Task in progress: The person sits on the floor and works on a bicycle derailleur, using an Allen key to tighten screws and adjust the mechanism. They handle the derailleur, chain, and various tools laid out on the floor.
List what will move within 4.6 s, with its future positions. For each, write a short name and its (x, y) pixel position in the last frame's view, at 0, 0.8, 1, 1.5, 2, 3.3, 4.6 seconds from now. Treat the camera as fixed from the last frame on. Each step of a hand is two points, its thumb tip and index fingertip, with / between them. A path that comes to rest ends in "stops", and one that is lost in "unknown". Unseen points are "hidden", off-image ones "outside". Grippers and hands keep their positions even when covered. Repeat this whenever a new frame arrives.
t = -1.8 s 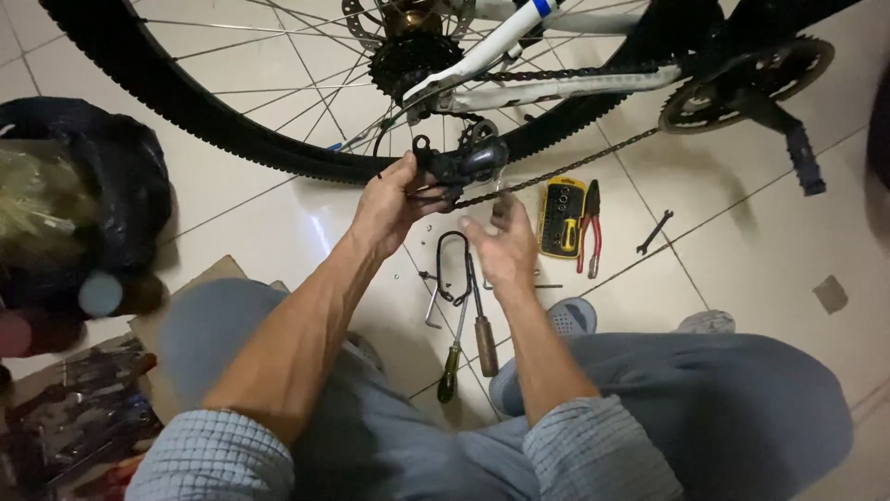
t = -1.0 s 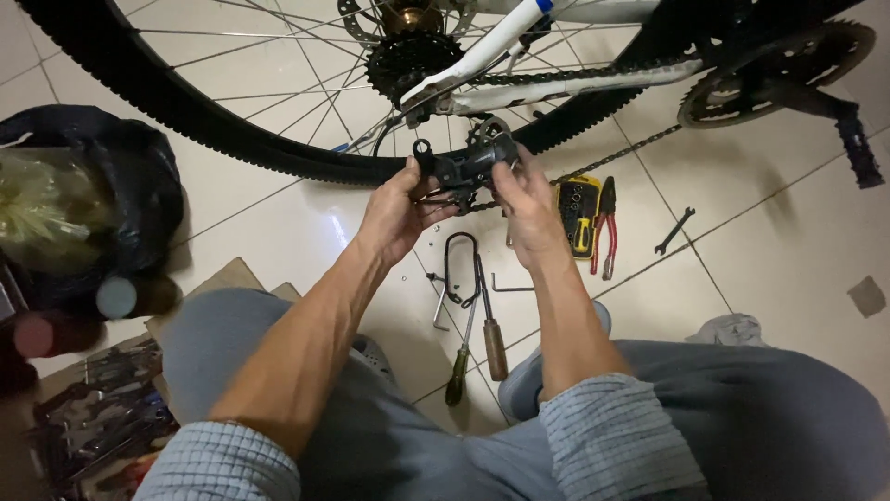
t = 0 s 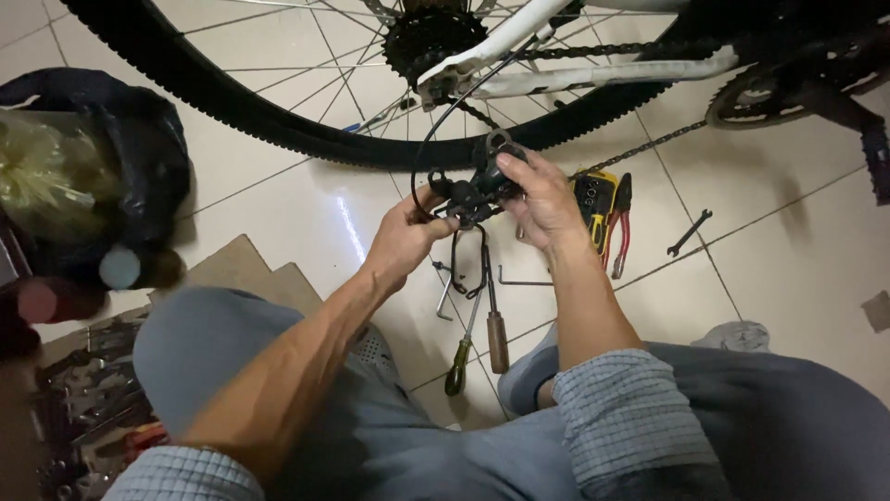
black rear derailleur: (473, 188) (478, 177) (482, 175) (478, 175) (476, 162) (506, 161) (521, 164)
left hand: (458, 221)/(455, 184) (451, 211)/(452, 181) (453, 212)/(453, 180) (454, 209)/(459, 172) (454, 170)/(454, 167) (482, 155)/(485, 169) (477, 160)/(502, 175)
right hand: (492, 154)/(496, 145) (491, 165)/(532, 135) (454, 215)/(532, 134) (468, 201)/(514, 140) (461, 186)/(518, 151) (468, 224)/(554, 139) (548, 182)/(566, 159)

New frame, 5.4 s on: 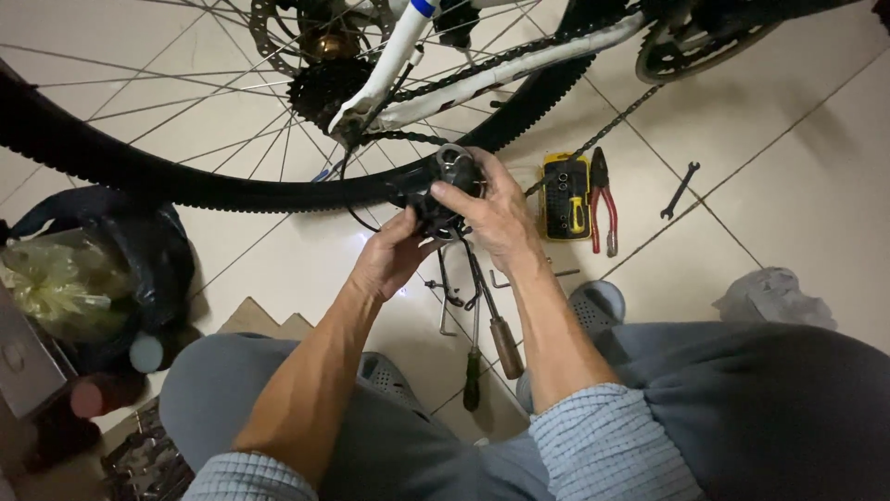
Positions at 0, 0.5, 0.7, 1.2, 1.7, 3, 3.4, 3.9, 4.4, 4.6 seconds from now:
black rear derailleur: (438, 192) (439, 224) (437, 225) (442, 209) (437, 208) (468, 180) (467, 186) (457, 178) (448, 183) (445, 182)
bicycle chain: (587, 145) (594, 148) (594, 148) (592, 149) (582, 147) (573, 144) (577, 149) (609, 140) (594, 138) (603, 140)
left hand: (414, 202)/(438, 201) (411, 233)/(436, 225) (408, 232)/(436, 226) (413, 221)/(439, 218) (430, 221)/(436, 213) (482, 189)/(442, 183) (487, 188)/(471, 177) (434, 170)/(450, 174) (429, 175)/(443, 177) (426, 176)/(442, 178)
right hand: (434, 193)/(464, 152) (420, 211)/(459, 177) (413, 212)/(458, 180) (501, 194)/(504, 191) (430, 189)/(478, 189) (440, 201)/(483, 190) (450, 209)/(474, 197) (509, 177)/(518, 145) (499, 209)/(500, 169) (498, 213)/(496, 171)

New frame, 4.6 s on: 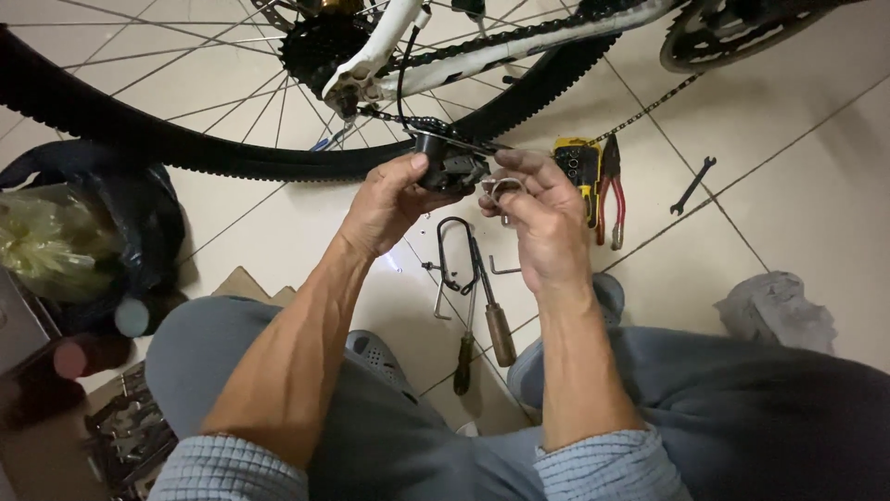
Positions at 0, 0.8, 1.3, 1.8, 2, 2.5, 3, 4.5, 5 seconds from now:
bicycle chain: (619, 128) (617, 124) (626, 123) (631, 123) (635, 126) (635, 128) (630, 126) (581, 153) (574, 158)
left hand: (427, 155)/(445, 158) (430, 151)/(450, 159) (432, 150)/(449, 164) (406, 139)/(457, 150) (396, 133)/(451, 143) (390, 128)/(449, 149) (396, 133)/(447, 157) (422, 155)/(431, 193) (411, 135)/(423, 185)
right hand: (502, 201)/(504, 154) (515, 191)/(525, 151) (524, 175)/(526, 146) (514, 167)/(529, 145) (506, 169)/(522, 146) (514, 161)/(524, 147) (518, 161)/(526, 151) (460, 193)/(456, 182) (459, 185)/(460, 170)

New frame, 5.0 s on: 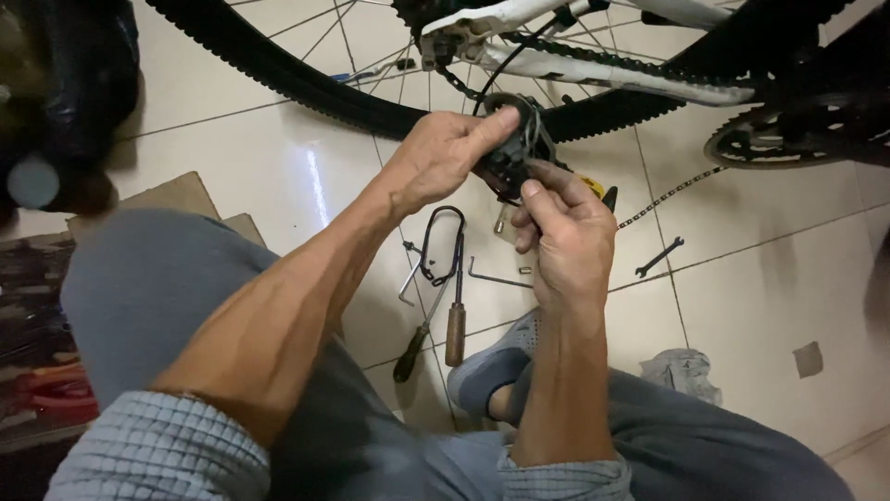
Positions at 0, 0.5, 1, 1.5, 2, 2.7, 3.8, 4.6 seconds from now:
black rear derailleur: (512, 149) (517, 140) (526, 139) (531, 142) (529, 148) (530, 144) (532, 144) (534, 117)
bicycle chain: (656, 203) (673, 212) (688, 218) (702, 220) (703, 217) (705, 224) (660, 198) (630, 167)
left hand: (507, 115)/(487, 170) (514, 99)/(514, 155) (514, 99)/(515, 149) (517, 100)/(524, 149) (512, 101)/(522, 150) (533, 170)/(501, 120) (511, 162)/(539, 156) (523, 151)/(551, 140)
right hand: (527, 184)/(530, 170) (526, 187)/(531, 151) (528, 187)/(535, 146) (556, 187)/(564, 160) (540, 183)/(573, 160) (542, 180)/(575, 159) (537, 199)/(562, 164) (418, 234)/(430, 256)

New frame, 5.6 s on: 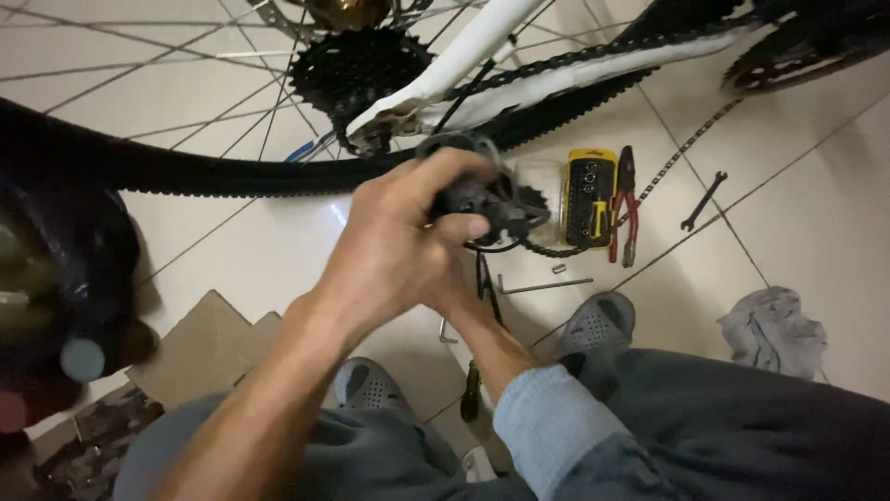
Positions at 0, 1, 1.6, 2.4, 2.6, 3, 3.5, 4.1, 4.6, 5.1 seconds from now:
black rear derailleur: (484, 195) (512, 235) (492, 222) (498, 225) (495, 227) (494, 231) (493, 232) (492, 228) (493, 218) (498, 213)
bicycle chain: (667, 167) (780, 216) (747, 211) (748, 218) (747, 219) (744, 221) (740, 215) (758, 222) (766, 231) (782, 233)
left hand: (478, 223)/(493, 174) (490, 246)/(507, 200) (488, 243)/(516, 191) (498, 247)/(516, 170) (499, 245)/(517, 174) (496, 241)/(511, 180) (486, 247)/(505, 215) (472, 246)/(492, 214) (452, 235)/(462, 194) (455, 219)/(462, 179)
right hand: (401, 268)/(410, 271) (574, 291)/(551, 263) (527, 230)/(509, 216) (536, 222)/(517, 211) (538, 227)/(522, 191) (539, 223)/(517, 193) (527, 227)/(519, 196) (538, 229)/(519, 221) (557, 223)/(543, 200) (562, 229)/(555, 215)

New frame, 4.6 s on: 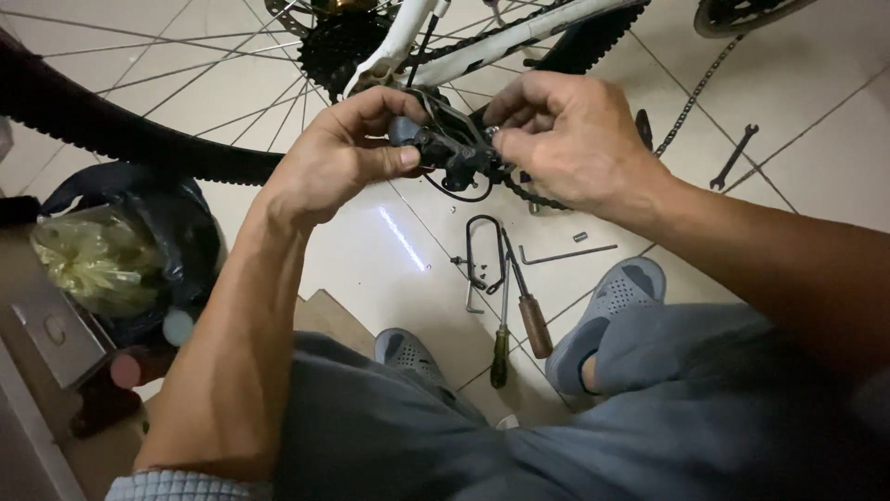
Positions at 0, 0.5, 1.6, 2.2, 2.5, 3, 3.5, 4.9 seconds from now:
bicycle chain: (679, 122) (695, 123) (691, 118) (691, 116) (689, 115) (682, 117) (675, 116) (640, 99)
left hand: (418, 163)/(420, 127) (418, 149)/(419, 114) (421, 141)/(420, 95) (424, 144)/(425, 102) (426, 145)/(427, 108) (434, 154)/(438, 119) (433, 162)/(440, 122) (439, 191)/(450, 140)
right hand: (500, 142)/(488, 126) (505, 147)/(502, 139) (499, 144)/(497, 136) (500, 140)/(491, 129) (494, 132)/(485, 129) (479, 159)/(470, 153) (482, 158)/(469, 146) (490, 173)/(476, 158)

